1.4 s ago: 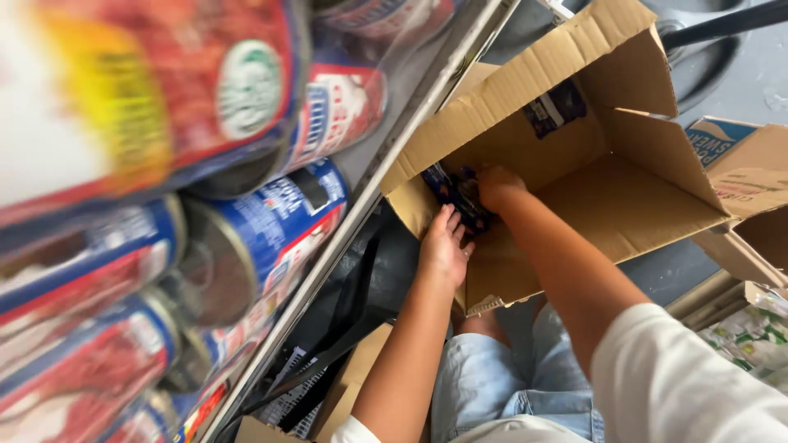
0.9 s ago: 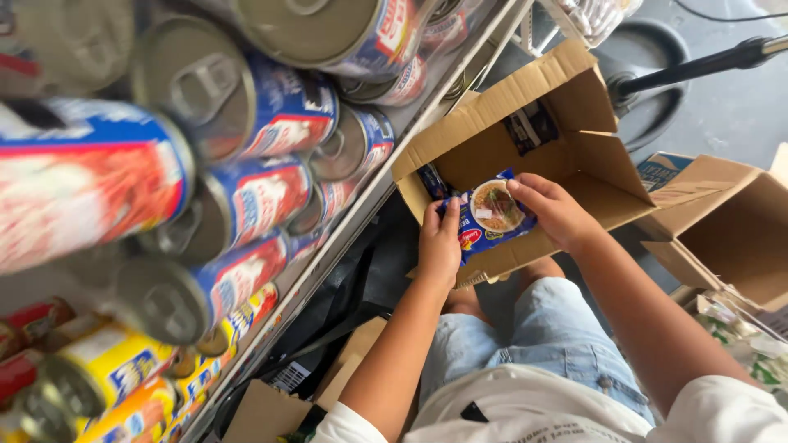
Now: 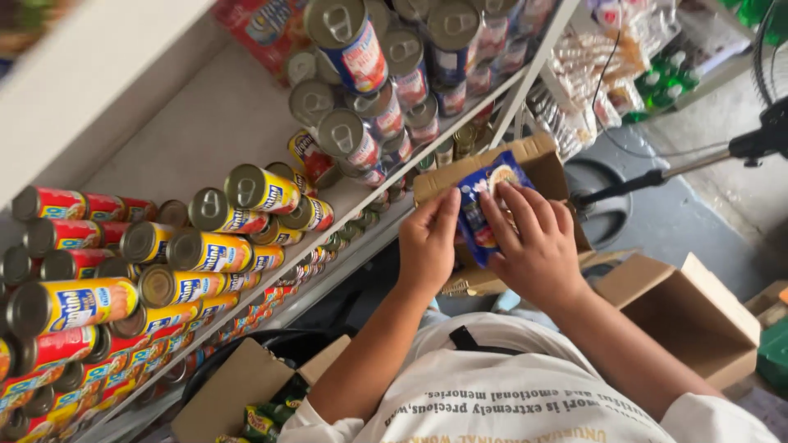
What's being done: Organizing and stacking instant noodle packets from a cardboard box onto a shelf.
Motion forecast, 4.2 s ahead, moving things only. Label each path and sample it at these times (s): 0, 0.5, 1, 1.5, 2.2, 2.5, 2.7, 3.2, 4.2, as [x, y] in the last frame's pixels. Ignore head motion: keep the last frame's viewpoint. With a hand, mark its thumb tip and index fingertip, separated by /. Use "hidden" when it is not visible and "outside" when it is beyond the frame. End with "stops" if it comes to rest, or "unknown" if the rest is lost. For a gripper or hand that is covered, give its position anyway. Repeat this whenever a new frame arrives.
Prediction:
blue instant noodle packet: [492, 204] [516, 211] [499, 258] [440, 269] hidden hidden hidden hidden hidden
left hand: [453, 195]/[460, 189] [481, 231]/[480, 199] [462, 312]/[453, 261] unknown
right hand: [487, 254]/[485, 197] [557, 205]/[555, 173] [551, 238]/[539, 185] outside unknown

